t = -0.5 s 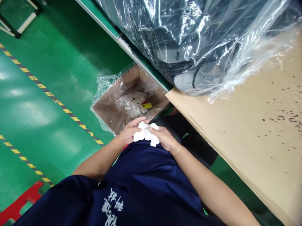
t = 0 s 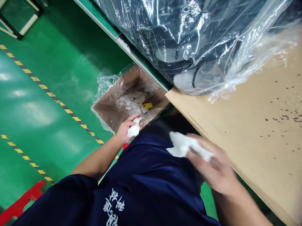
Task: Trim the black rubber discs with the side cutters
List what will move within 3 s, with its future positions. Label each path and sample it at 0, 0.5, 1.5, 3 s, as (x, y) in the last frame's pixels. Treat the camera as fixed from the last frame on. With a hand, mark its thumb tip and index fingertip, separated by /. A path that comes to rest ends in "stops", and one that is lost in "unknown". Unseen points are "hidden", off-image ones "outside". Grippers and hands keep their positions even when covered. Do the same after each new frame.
large white tissue: (188, 146) (254, 121) stops
crumpled white tissue: (134, 129) (140, 130) (149, 130) (147, 132)
left hand: (136, 124)/(139, 115) (145, 120)/(145, 114) (145, 121)/(144, 125) (143, 132)/(142, 122)

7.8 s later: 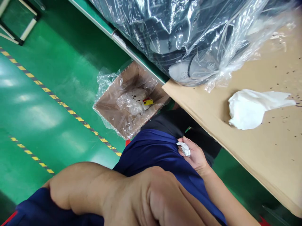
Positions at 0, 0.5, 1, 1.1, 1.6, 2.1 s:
crumpled white tissue: hidden hidden (145, 158) (140, 128) (151, 125) (157, 131)
small white tissue piece: (184, 148) (185, 148) (184, 147) (186, 148) (178, 144) (165, 139)
right hand: (183, 137)/(179, 140) (183, 137)/(179, 139) (184, 137)/(180, 139) (184, 137)/(180, 139) (165, 144)/(164, 134) (159, 130)/(157, 126)

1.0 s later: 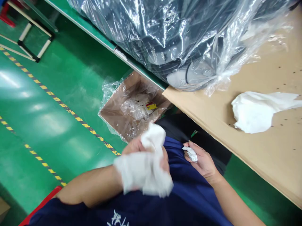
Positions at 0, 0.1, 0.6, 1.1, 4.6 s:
crumpled white tissue: (147, 164) (143, 134) (154, 131) (160, 137) hidden
small white tissue piece: (191, 153) (192, 154) (183, 150) (169, 145) (183, 156)
left hand: (151, 136)/(147, 142) (150, 126)/(145, 130) (153, 125)/(151, 124) (150, 125)/(157, 134) unknown
right hand: (189, 142)/(186, 145) (190, 143)/(185, 145) (169, 150)/(168, 139) (162, 135)/(160, 132) (178, 148)/(177, 147)

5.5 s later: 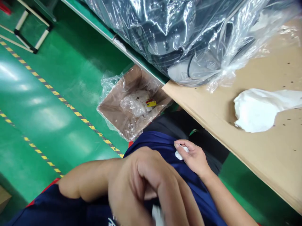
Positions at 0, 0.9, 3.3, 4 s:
small white tissue piece: (181, 153) (187, 154) (228, 183) outside
left hand: (178, 224)/(182, 185) (132, 115)/(129, 112) unknown
right hand: (176, 145)/(175, 144) (185, 145)/(181, 144) (235, 185)/(225, 174) unknown

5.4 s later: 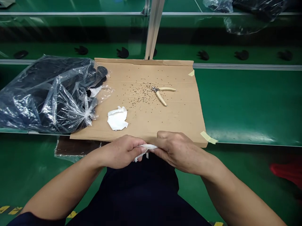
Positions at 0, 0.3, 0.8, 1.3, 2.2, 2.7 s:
small white tissue piece: (146, 149) (154, 165) (165, 145) (150, 142) (142, 139) (142, 142)
left hand: (148, 149)/(144, 160) (155, 163)/(155, 179) (133, 132)/(130, 148) (155, 145)/(155, 152) (146, 141)/(141, 138) (143, 142)/(145, 142)
right hand: (152, 150)/(152, 150) (161, 166)/(163, 183) (162, 132)/(160, 137) (152, 143)/(149, 126) (148, 146)/(139, 143) (150, 145)/(146, 143)

